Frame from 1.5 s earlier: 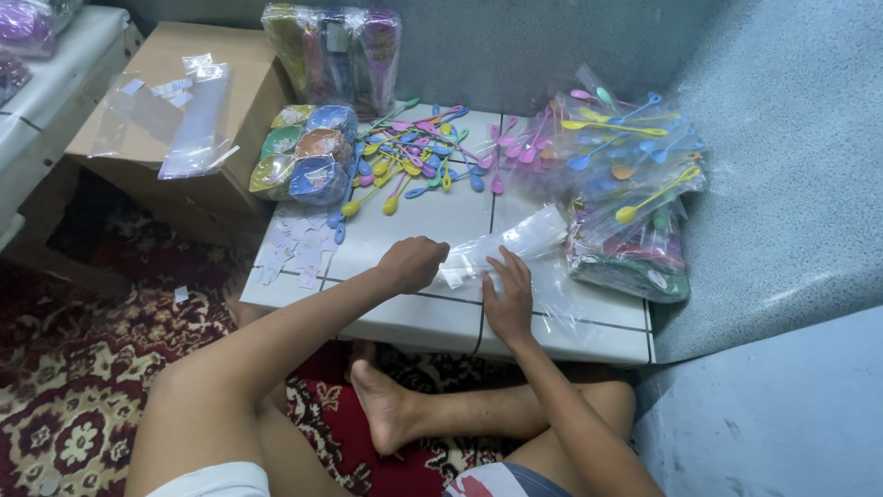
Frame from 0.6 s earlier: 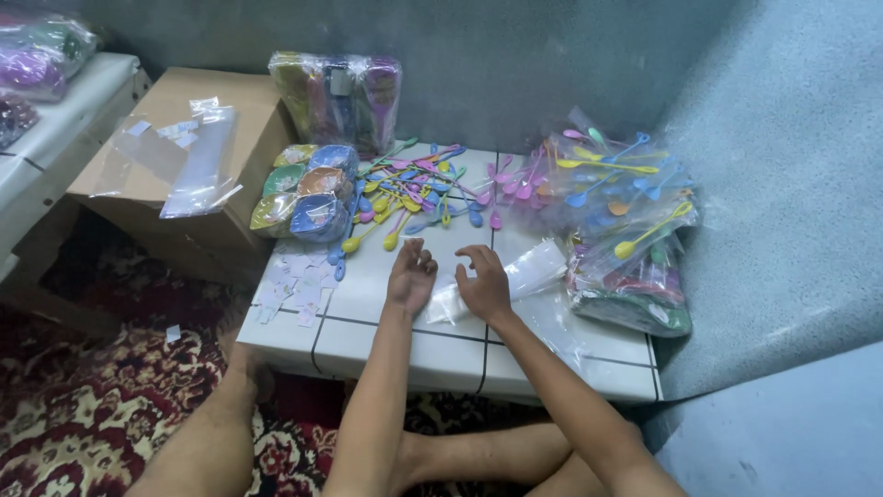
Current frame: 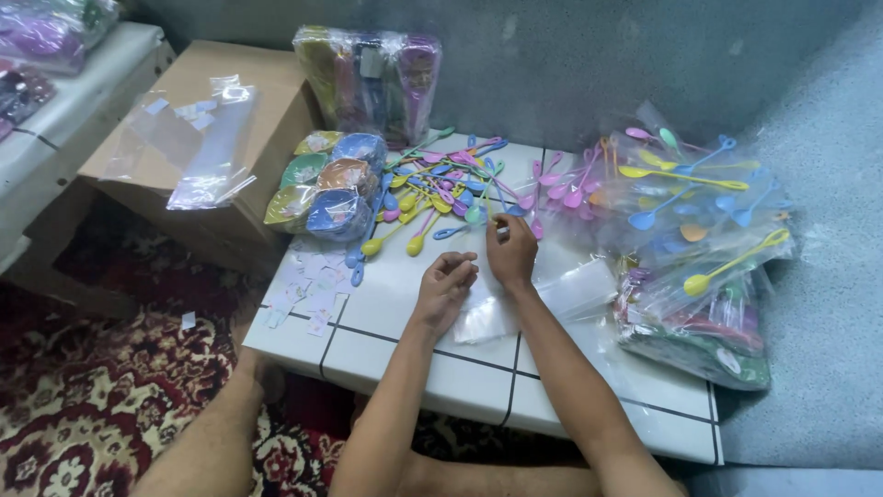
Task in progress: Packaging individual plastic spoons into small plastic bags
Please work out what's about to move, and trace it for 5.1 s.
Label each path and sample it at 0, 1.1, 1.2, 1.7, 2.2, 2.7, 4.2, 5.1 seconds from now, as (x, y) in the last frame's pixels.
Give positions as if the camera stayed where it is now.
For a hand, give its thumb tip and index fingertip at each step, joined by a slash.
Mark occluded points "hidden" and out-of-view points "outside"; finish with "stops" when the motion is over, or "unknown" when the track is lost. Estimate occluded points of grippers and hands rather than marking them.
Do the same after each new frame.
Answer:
yellow plastic spoon: hidden (510, 180) (513, 185) (533, 210) (529, 221) (522, 225) stops
small clear plastic bag: (476, 265) (470, 248) (470, 250) (471, 249) (466, 250) stops
left hand: (469, 263)/(466, 256) (455, 222)/(448, 215) (458, 225)/(449, 214) (462, 226)/(462, 221) (451, 225)/(454, 231) (464, 221)/(463, 228) (454, 220)/(462, 211) (461, 220)/(470, 218)
right hand: (490, 223)/(492, 221) (473, 231)/(477, 221) (474, 229)/(478, 223) (483, 226)/(486, 219) stops

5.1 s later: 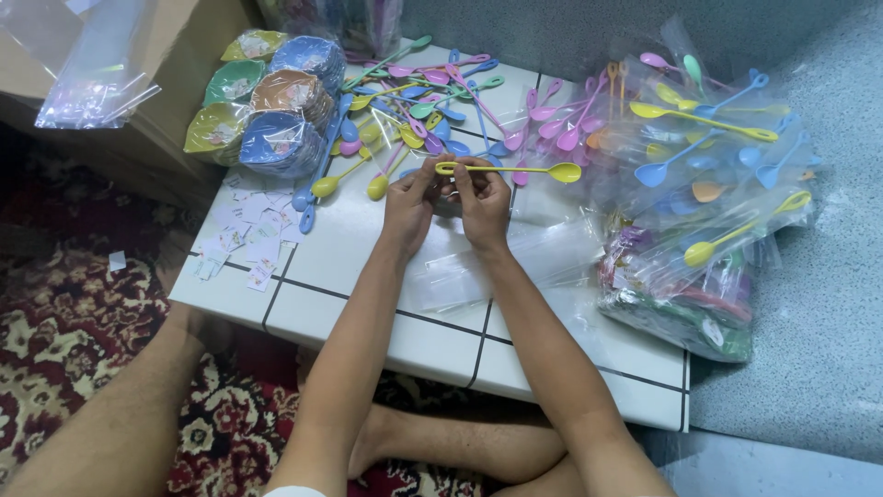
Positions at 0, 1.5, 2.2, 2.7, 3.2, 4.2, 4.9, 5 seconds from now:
yellow plastic spoon: (508, 170) (491, 182) (481, 173) (444, 166) (384, 162) (385, 157) (461, 91) (528, 78)
small clear plastic bag: (436, 189) (406, 164) (398, 153) (399, 163) (380, 162) (385, 157) (458, 79) (528, 86)
left hand: (435, 159)/(447, 156) (424, 160)/(427, 154) (421, 158)/(420, 157) (432, 160)/(429, 156) (446, 166)/(438, 175) (449, 162)/(445, 179) (445, 167)/(447, 153) (445, 168)/(448, 155)
right hand: (458, 163)/(457, 158) (528, 165)/(502, 157) (551, 167)/(522, 166) (519, 157)/(506, 164) (460, 164)/(457, 172) (451, 170)/(451, 165) (493, 156)/(495, 150) (524, 147)/(524, 136)

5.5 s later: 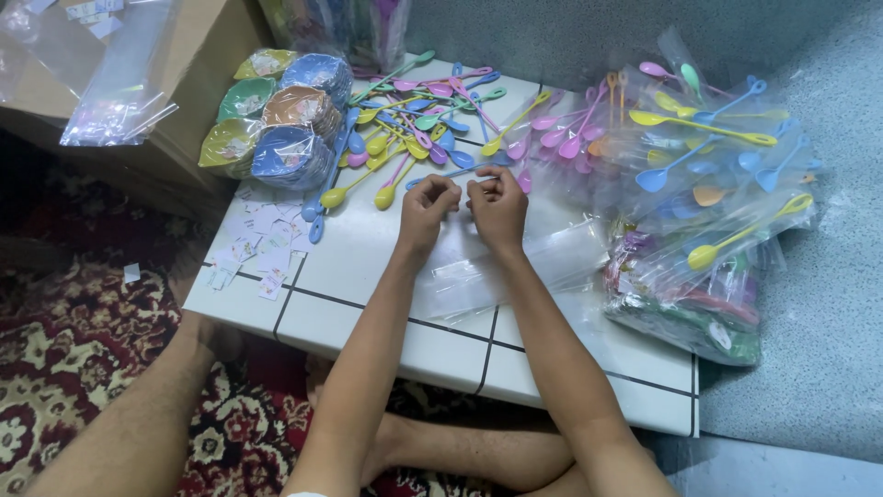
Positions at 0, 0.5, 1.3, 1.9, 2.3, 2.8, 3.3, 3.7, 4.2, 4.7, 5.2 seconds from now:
blue plastic spoon: (457, 173) (461, 176) (474, 189) (471, 199) (459, 198) (459, 200) (452, 195) (446, 196) (439, 186) (459, 155) (545, 176)
left hand: (459, 186)/(458, 189) (484, 274)/(470, 238) (480, 272)/(478, 234) (484, 249)/(472, 228) (481, 242)/(470, 221) (468, 237)/(460, 226) (466, 231)/(457, 220) (476, 232)/(466, 218) (477, 236)/(470, 224) (453, 206)/(456, 204) (424, 191)/(428, 179)
right hand: (471, 184)/(476, 176) (476, 192)/(466, 168) (472, 189)/(473, 185) (471, 187)/(473, 182) (476, 179)/(475, 177) (482, 190)/(482, 184) (481, 188)/(479, 177) (479, 195)/(474, 176) (488, 211)/(474, 184) (480, 163)/(485, 160) (549, 178)/(544, 177)

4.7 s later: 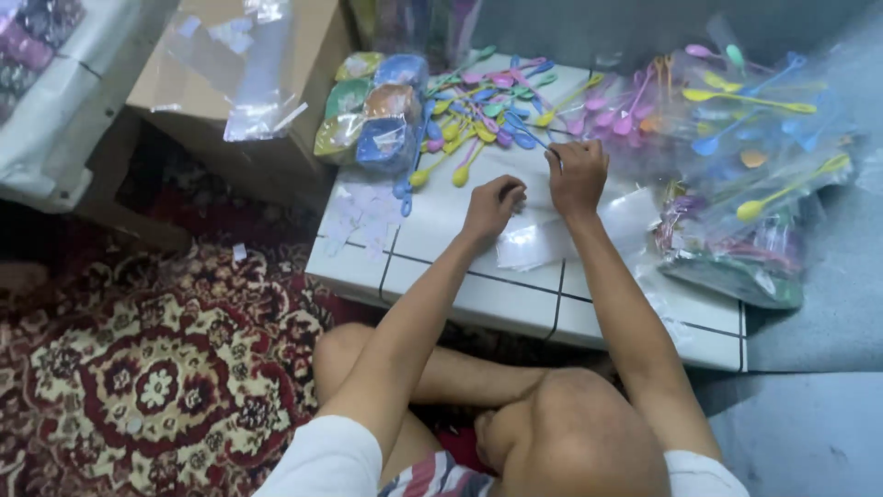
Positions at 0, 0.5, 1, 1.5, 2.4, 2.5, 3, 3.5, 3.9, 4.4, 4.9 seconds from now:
blue plastic spoon: (546, 145) (626, 158) (582, 165) (546, 170) (538, 169) (538, 169) (538, 169) (538, 169) (537, 180) (524, 166) (526, 159)
small clear plastic bag: (541, 214) (527, 216) (525, 198) (513, 211) (521, 221) (523, 218) (519, 222) (513, 215) stops
left hand: (525, 189)/(527, 188) (498, 178)/(500, 168) (493, 189)/(490, 163) (493, 186)/(499, 168) (509, 186)/(514, 185) (512, 191)/(514, 187) (525, 200)/(517, 190) (503, 185)/(500, 182) (511, 191)/(509, 183) (511, 169)/(512, 164) (513, 176)/(515, 167)
right hand: (545, 151)/(550, 149) (612, 161)/(607, 160) (581, 173)/(570, 170) (549, 198)/(562, 160) (534, 198)/(531, 195) (531, 197)/(532, 195) (529, 197)/(531, 198) (525, 198)/(521, 197) (518, 192)/(517, 198) (514, 190)/(520, 200) (520, 191)/(525, 197)

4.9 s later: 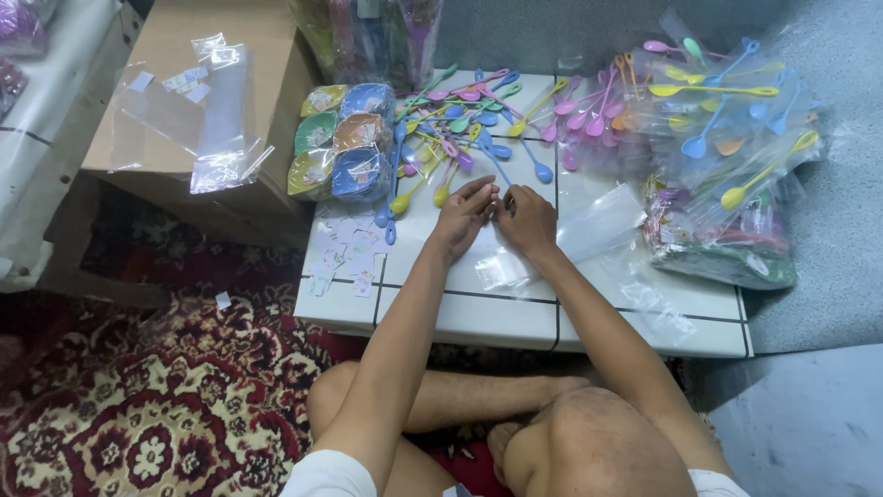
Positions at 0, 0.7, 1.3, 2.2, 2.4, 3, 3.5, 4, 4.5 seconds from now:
blue plastic spoon: (502, 174) (507, 172) (513, 191) (518, 192) (518, 192) (505, 192) (499, 185) (482, 187) (481, 173)
small clear plastic bag: (493, 225) (483, 223) (481, 216) (461, 194) (460, 194) (454, 187) (452, 184) (457, 186) (451, 174)
left hand: (491, 187)/(492, 177) (471, 176)/(482, 183) (464, 176)/(473, 181) (462, 175)/(472, 185) (463, 174)/(474, 185) (490, 178)/(487, 178) (470, 176)/(479, 176) (475, 176)/(493, 179) (469, 174)/(484, 169)
right hand: (500, 202)/(506, 207) (525, 185)/(516, 186) (519, 188)/(525, 206) (518, 187)/(525, 203) (519, 190)/(527, 205) (500, 189)/(511, 198) (525, 180)/(530, 172) (508, 187)/(511, 178) (522, 184)/(523, 174)

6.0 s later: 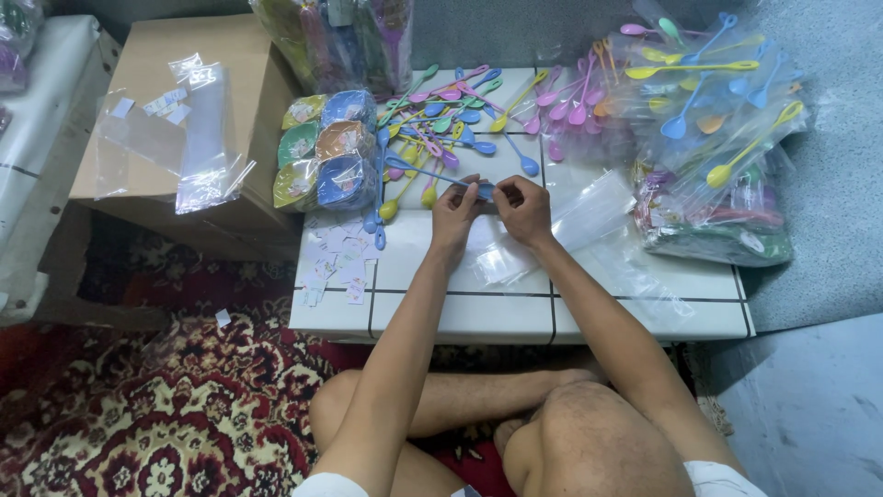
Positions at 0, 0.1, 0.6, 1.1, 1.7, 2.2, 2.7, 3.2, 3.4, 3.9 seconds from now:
blue plastic spoon: (440, 177) (440, 176) (435, 178) (434, 180) (434, 178) (433, 178) (432, 179) (431, 184) (439, 169) (520, 110)
small clear plastic bag: (436, 175) (436, 174) (432, 177) (434, 180) (434, 178) (433, 178) (432, 179) (431, 184) (436, 167) (519, 88)
left hand: (475, 183)/(477, 175) (476, 183)/(476, 175) (474, 183)/(475, 175) (475, 184)/(475, 174) (482, 183)/(484, 182) (480, 184)/(480, 185) (478, 179)/(480, 182) (478, 181)/(480, 182) (481, 185)/(482, 180) (506, 199)/(501, 193)
right hand: (496, 188)/(495, 190) (493, 191)/(493, 192) (492, 187)/(495, 185) (492, 195)/(488, 185) (489, 201)/(487, 189) (490, 193)/(490, 184) (489, 197)/(486, 186) (499, 186)/(498, 180) (512, 171)/(518, 164) (532, 151)/(533, 146)

